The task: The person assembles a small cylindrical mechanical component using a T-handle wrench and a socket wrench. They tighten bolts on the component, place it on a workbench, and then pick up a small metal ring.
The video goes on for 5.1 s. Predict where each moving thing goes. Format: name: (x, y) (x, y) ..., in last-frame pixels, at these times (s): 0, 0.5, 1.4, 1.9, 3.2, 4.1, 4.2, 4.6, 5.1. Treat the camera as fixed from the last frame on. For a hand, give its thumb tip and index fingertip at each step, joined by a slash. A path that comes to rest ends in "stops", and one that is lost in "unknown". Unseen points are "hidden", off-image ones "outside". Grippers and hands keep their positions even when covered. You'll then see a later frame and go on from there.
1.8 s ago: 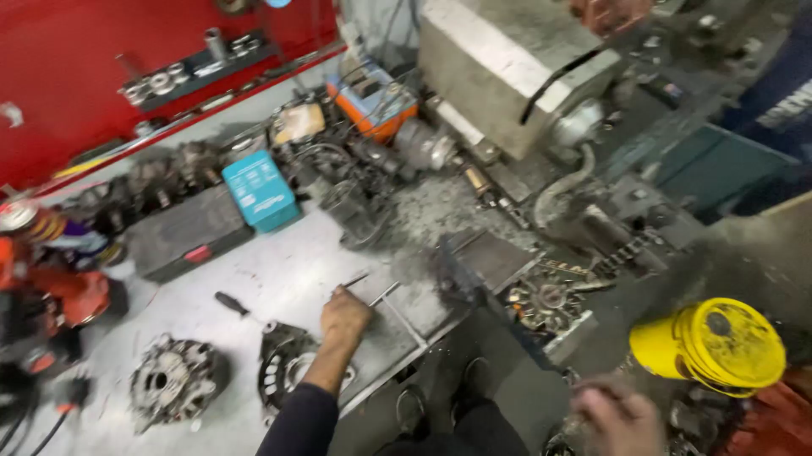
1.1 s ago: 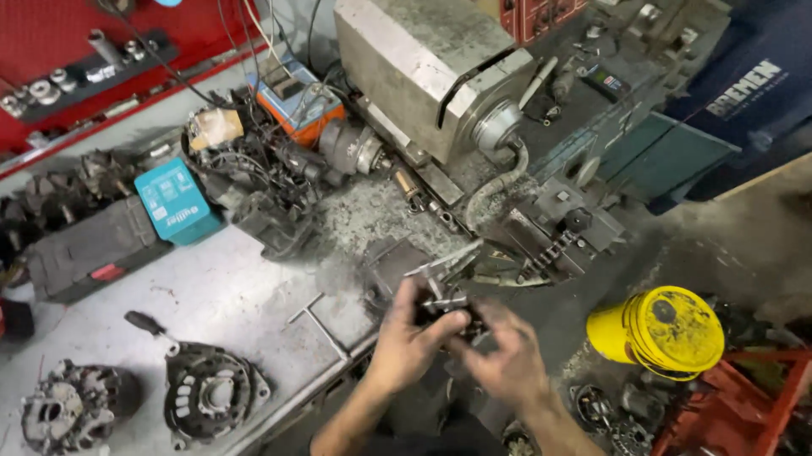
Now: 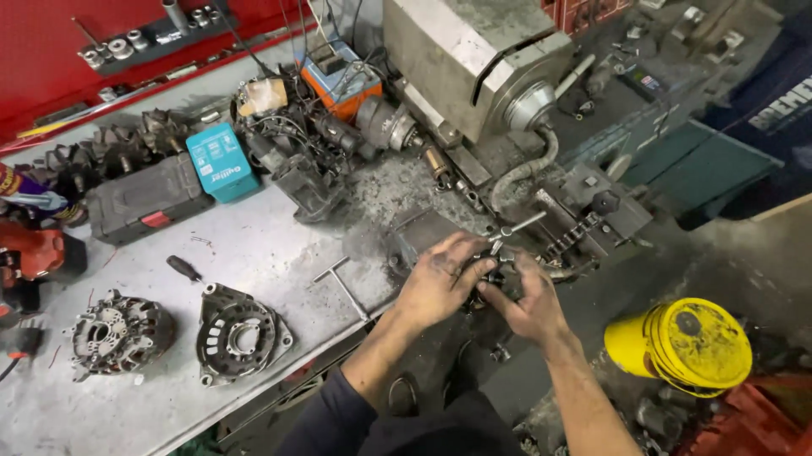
left hand: (489, 266)/(486, 246) (490, 266)/(486, 245) (477, 266)/(481, 243) (478, 269)/(481, 245) (481, 261)/(474, 240) (480, 269)/(485, 237) (479, 271)/(485, 240) (472, 275)/(479, 245) (472, 271)/(478, 245)
right hand: (482, 288)/(497, 254) (480, 287)/(495, 251) (486, 278)/(494, 252) (511, 261)/(509, 252) (496, 276)/(499, 263) (509, 265)/(508, 250) (509, 262)/(506, 243) (506, 262)/(502, 252) (498, 266)/(497, 253)

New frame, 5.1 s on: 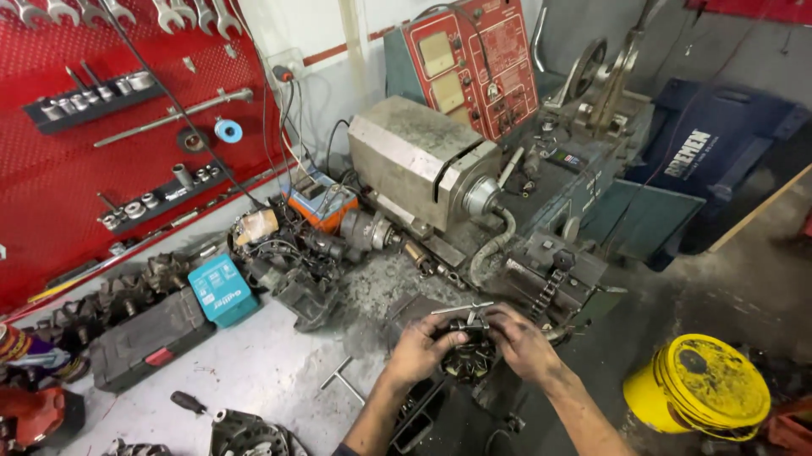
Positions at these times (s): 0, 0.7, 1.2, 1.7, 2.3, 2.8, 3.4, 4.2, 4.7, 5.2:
silver T-handle socket wrench: (353, 389) (353, 389) (353, 389) (353, 389) (353, 389) (353, 389) (354, 411) (341, 395) (345, 407) (340, 427)
left hand: (466, 340)/(466, 315) (460, 342)/(459, 323) (461, 349)/(455, 318) (465, 342)/(449, 315) (466, 346)/(461, 320) (467, 346)/(459, 319) (355, 397)/(343, 416) (341, 405)/(352, 408) (351, 417)/(342, 411) (344, 434)/(332, 429)
right hand: (490, 333)/(485, 321) (482, 336)/(504, 331) (493, 340)/(484, 317) (498, 303)/(512, 300) (462, 300)/(490, 301) (463, 306)/(482, 300) (531, 401)/(528, 397) (527, 449)/(530, 452) unknown

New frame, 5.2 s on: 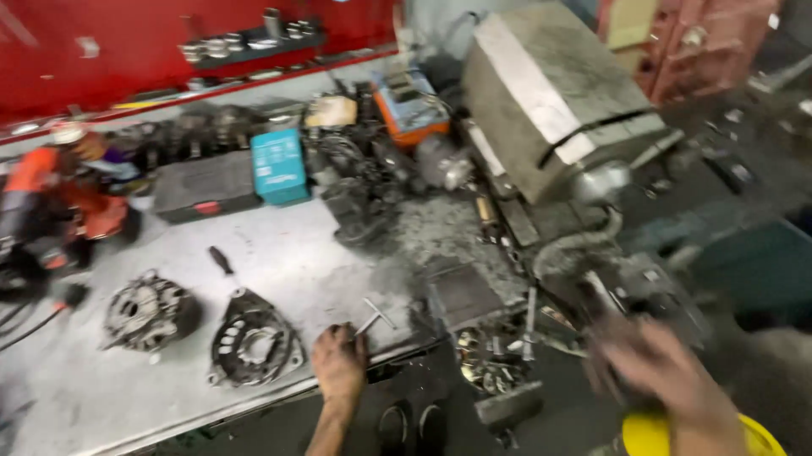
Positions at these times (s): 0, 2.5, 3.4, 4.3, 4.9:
silver T-handle socket wrench: (360, 331) (375, 317) (375, 317) (371, 326) (368, 419)
large chrome socket: hidden (389, 335) (529, 359) (515, 365) (516, 362)
left hand: (362, 337)/(353, 328) (374, 354)/(415, 317) (517, 406)/(533, 323) (516, 402)/(535, 337) (515, 393)/(534, 326)

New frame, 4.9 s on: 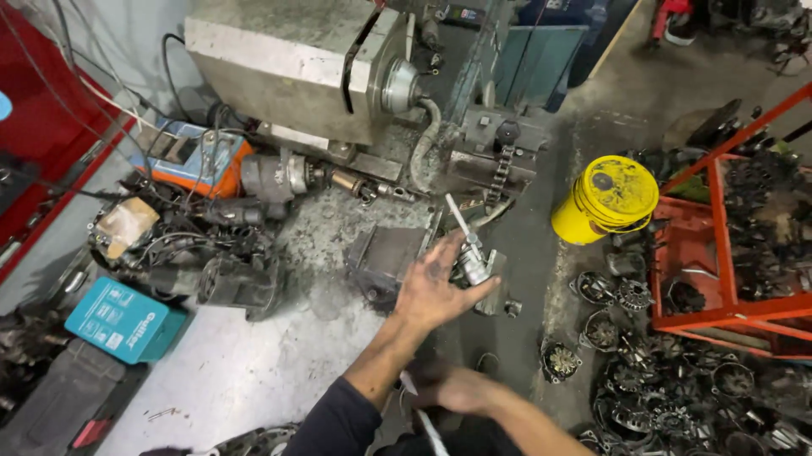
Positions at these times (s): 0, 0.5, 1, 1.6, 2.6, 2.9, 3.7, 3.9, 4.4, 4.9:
silver T-handle socket wrench: (425, 424) (571, 252) (509, 215) (506, 208) (509, 214) (506, 214) (506, 210) (508, 208) (525, 216) (526, 232)
left hand: (495, 287)/(461, 232) (498, 278)/(456, 230) (505, 273)/(481, 228) stops
right hand: (419, 400)/(417, 393) (578, 255)/(572, 237) (517, 214)/(509, 199) (512, 202)/(505, 196) (505, 208)/(498, 203) (500, 211)/(493, 209) (501, 206)/(497, 205) (507, 208)/(498, 201) (523, 214)/(516, 212) (518, 228)/(518, 219)

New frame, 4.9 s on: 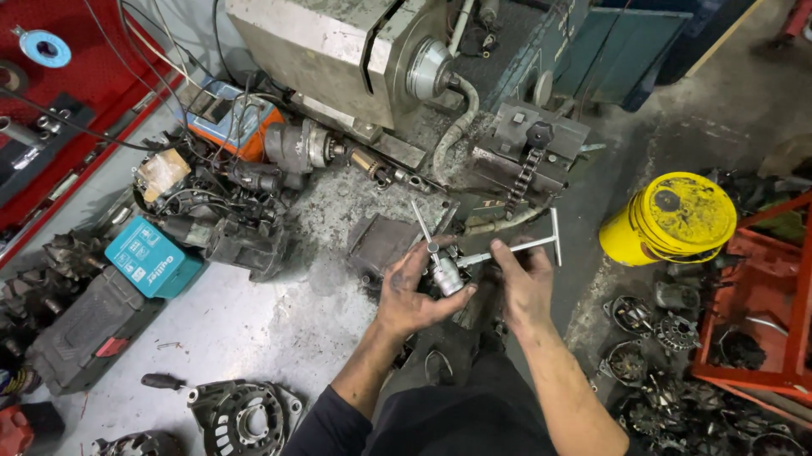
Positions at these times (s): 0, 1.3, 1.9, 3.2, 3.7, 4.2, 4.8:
silver T-handle socket wrench: (507, 250) (504, 239) (504, 242) (502, 247) (516, 242) (509, 239) (556, 171)
left hand: (471, 290)/(443, 238) (468, 290)/(437, 237) (468, 294)/(448, 240) (467, 291)/(447, 240) (472, 285)/(457, 234) (474, 283)/(457, 236) (464, 277)/(423, 235)
right hand: (502, 244)/(507, 234) (500, 242)/(497, 231) (502, 242)/(494, 225) (511, 237)/(510, 225) (517, 242)/(516, 233) (507, 234)/(499, 232) (541, 195)/(535, 194)

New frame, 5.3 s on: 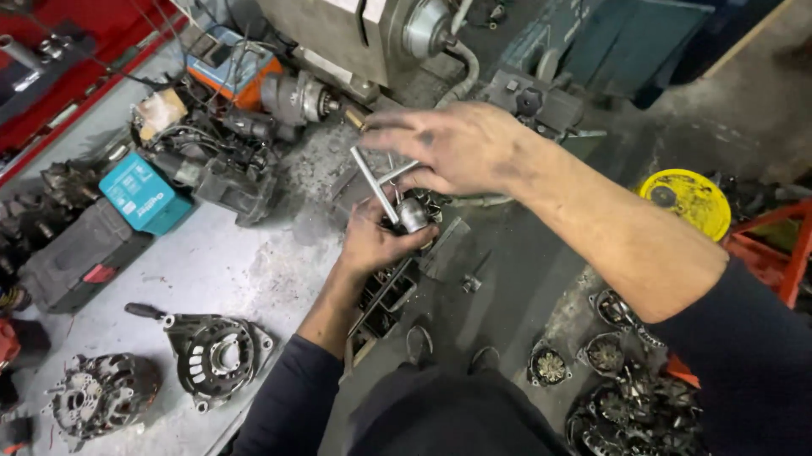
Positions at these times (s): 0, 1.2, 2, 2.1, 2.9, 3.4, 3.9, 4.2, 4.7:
metal bearing puller with sliding T-bar: (400, 199) (399, 183) (388, 178) (391, 182) (396, 179) (395, 177) (393, 175) (395, 188) (399, 192)
silver T-handle socket wrench: (409, 167) (390, 150) (383, 135) (398, 140) (428, 124) (377, 183) (475, 133) (466, 175) (478, 193)
large chrome socket: (412, 215) (411, 206) (398, 197) (400, 201) (408, 200) (411, 205) (405, 198) (407, 208) (409, 215)
left hand: (435, 234)/(418, 190) (433, 226)/(409, 169) (425, 219)/(403, 171) (426, 221)/(401, 172) (437, 221)/(413, 169) (430, 219)/(403, 167) (434, 222)/(411, 170) (431, 230)/(406, 179) (428, 239)/(412, 184)
right hand: (402, 192)/(365, 153) (383, 163)/(388, 143) (377, 160)/(386, 139) (396, 153)/(411, 141) (426, 135)/(443, 131) (374, 209)/(365, 180) (477, 104)/(469, 90) (481, 159)/(494, 125) (517, 177)/(512, 160)

